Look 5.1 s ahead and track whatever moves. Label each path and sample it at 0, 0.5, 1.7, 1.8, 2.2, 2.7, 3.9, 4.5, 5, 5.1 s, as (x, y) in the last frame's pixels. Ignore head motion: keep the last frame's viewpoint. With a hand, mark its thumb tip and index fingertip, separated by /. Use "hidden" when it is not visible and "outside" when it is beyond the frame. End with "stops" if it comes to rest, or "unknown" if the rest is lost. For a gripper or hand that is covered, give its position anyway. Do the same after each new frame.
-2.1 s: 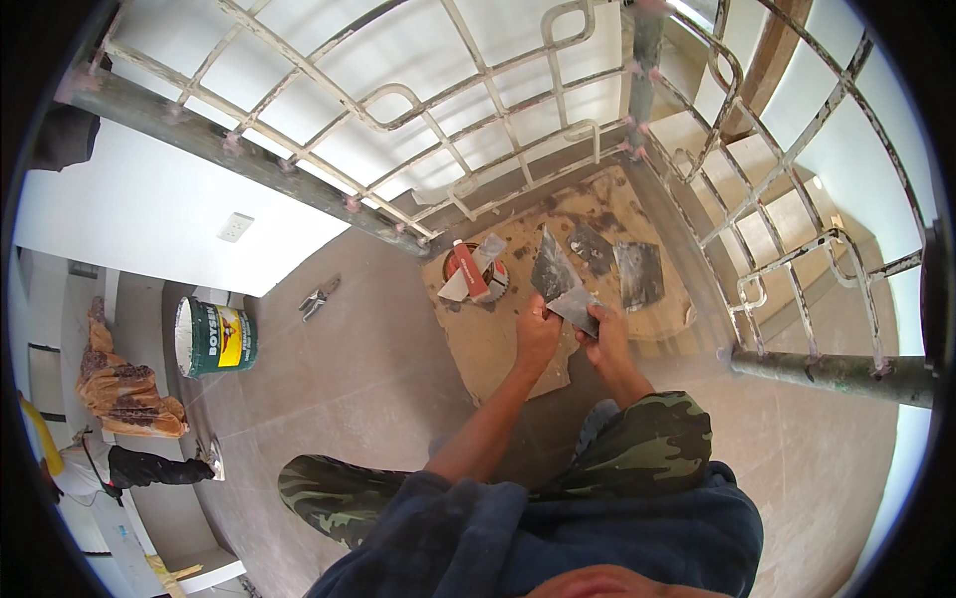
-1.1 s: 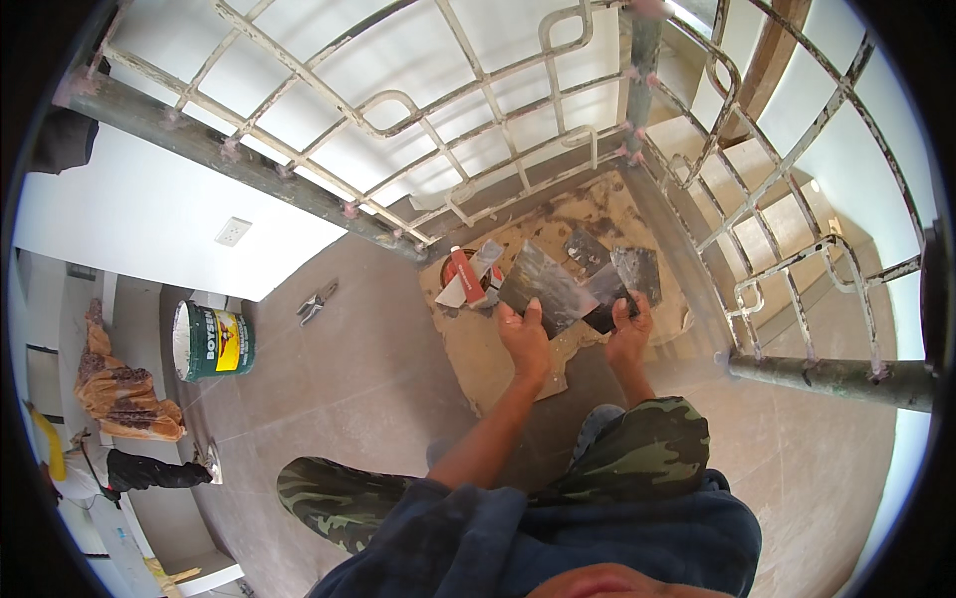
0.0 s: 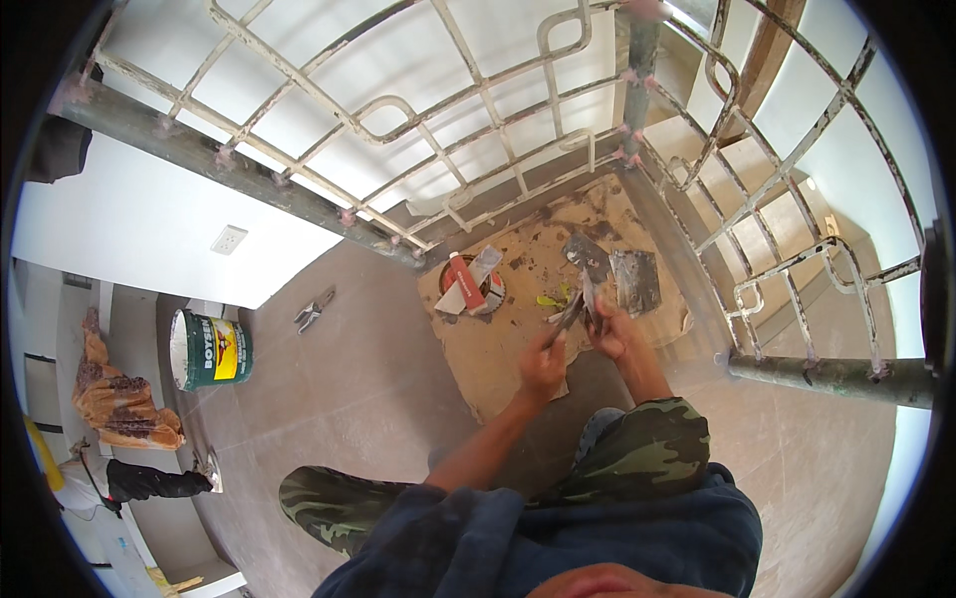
large dark metal scraper blade: (566, 317) (555, 302) (562, 320) (537, 328) (533, 339) (520, 332) (501, 356) stops
small grey metal scraper blade: (589, 296) (593, 306) (589, 308) (600, 303) (589, 324) (555, 339) (524, 364) stops
filler can with red tube and spreaders on top: (471, 284) (471, 284) (471, 284) (471, 284) (471, 284) (471, 284) (471, 284) (446, 289) (419, 300) (431, 301)
left hand: (558, 330)/(547, 321) (542, 319)/(548, 318) (541, 332)/(547, 330) (524, 339)/(528, 336) (524, 353)/(523, 353) (524, 355)/(521, 356) (500, 306)/(452, 286) (481, 306)/(437, 286) (456, 310)/(404, 283) (469, 312)/(421, 288)
right hand: (599, 293)/(591, 294) (604, 315)/(607, 303) (599, 305)/(608, 299) (616, 298)/(621, 295) (608, 325)/(618, 324) (579, 335)/(582, 331) (567, 383)/(576, 385) (580, 362)/(586, 365) (578, 319)/(569, 326) (578, 319)/(568, 323)

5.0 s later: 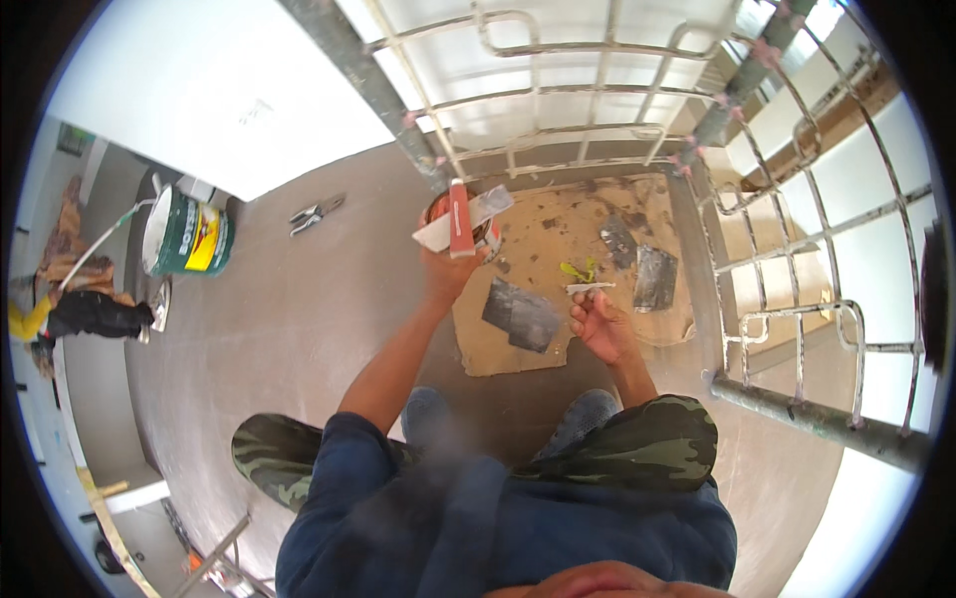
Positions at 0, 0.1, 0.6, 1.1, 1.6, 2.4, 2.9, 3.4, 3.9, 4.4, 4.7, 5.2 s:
small grey metal scraper blade: (532, 321) (532, 321) (532, 321) (530, 318) (528, 316) (598, 309) (599, 305) (601, 311) (601, 305) (608, 309) (604, 299) (598, 315)
filler can with red tube and spreaders on top: (462, 226) (471, 232) (492, 242) stops
left hand: (489, 249)/(442, 205) (499, 256)/(454, 217) (510, 275)/(463, 251) (591, 276)/(595, 273) (541, 334)/(493, 319) (589, 302)/(596, 297) (589, 293)/(596, 288) (594, 299)/(598, 299) (590, 293)/(598, 289) (594, 298)/(605, 292) (594, 284)/(601, 279) (587, 293)/(592, 293)
right hand: (604, 295)/(593, 299) (605, 295)/(594, 296) (629, 302)/(587, 291) (655, 294)/(588, 271) (631, 305)/(586, 289) (676, 292)/(612, 263) (677, 293)/(610, 266) (676, 296)/(607, 267) (678, 296)/(609, 269) (685, 292)/(627, 259) (682, 297)/(632, 263) (687, 295)/(615, 264)

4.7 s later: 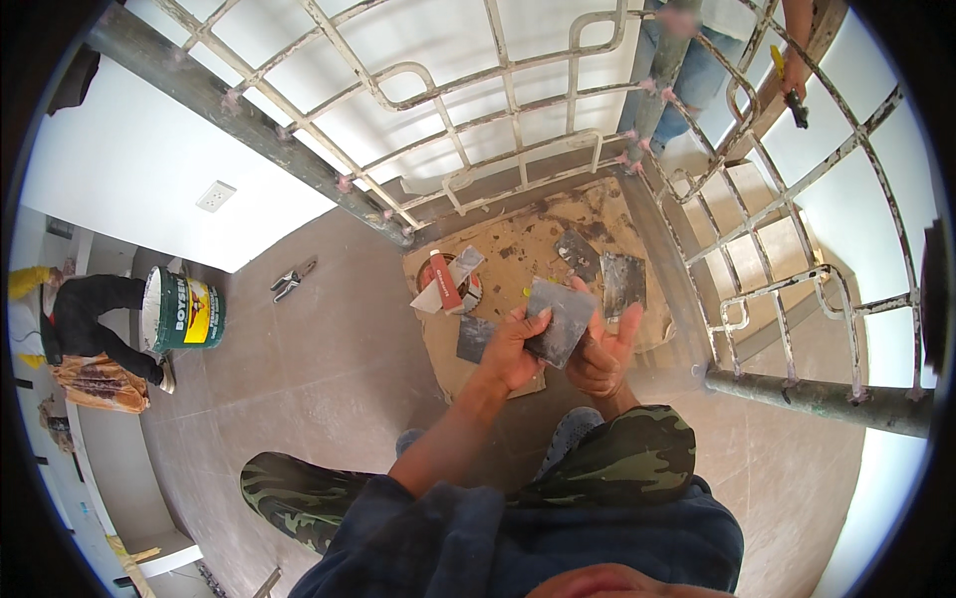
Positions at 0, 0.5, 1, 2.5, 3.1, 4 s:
small grey metal scraper blade: (559, 321) (556, 337) (563, 338) (548, 331) (537, 334) (535, 301)
left hand: (543, 309)/(552, 302) (538, 319)/(545, 317) (545, 327)/(554, 323) (535, 319)/(540, 316) (523, 323)/(528, 313) (546, 314)/(533, 301)
right hand: (640, 303)/(576, 281) (645, 300)/(562, 284) (640, 314)/(561, 288) (555, 342)/(542, 315) (621, 291)/(615, 294) (598, 309)/(588, 305)

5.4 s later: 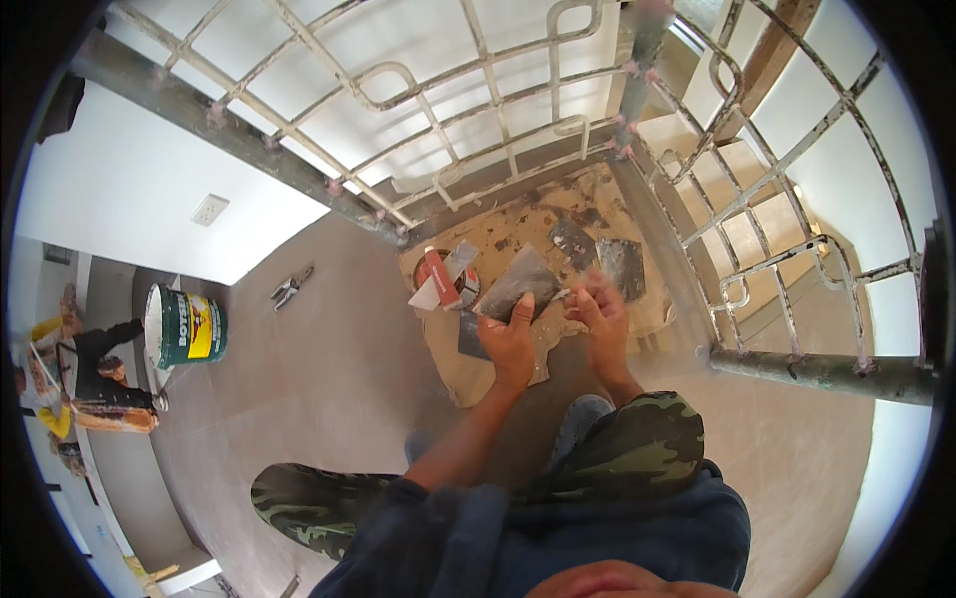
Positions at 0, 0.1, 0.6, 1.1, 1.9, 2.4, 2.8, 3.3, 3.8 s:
small grey metal scraper blade: (520, 287) (536, 301) (508, 344) (508, 342) (556, 338) (540, 332) (535, 328) stops
left hand: (528, 298)/(515, 287) (538, 307)/(530, 299) (498, 345)/(493, 341) (486, 340)/(487, 344) (485, 345)/(458, 344) (481, 345)/(457, 342) (462, 342)/(455, 346) (446, 349)/(449, 350) (425, 302)/(384, 293)
right hand: (575, 301)/(575, 280) (579, 302)/(579, 282) (525, 342)/(525, 337) (523, 343)/(519, 339) (562, 350)/(562, 342) (548, 347)/(547, 339) (550, 335)/(548, 337) (547, 345)/(542, 342) (546, 348)/(550, 350)

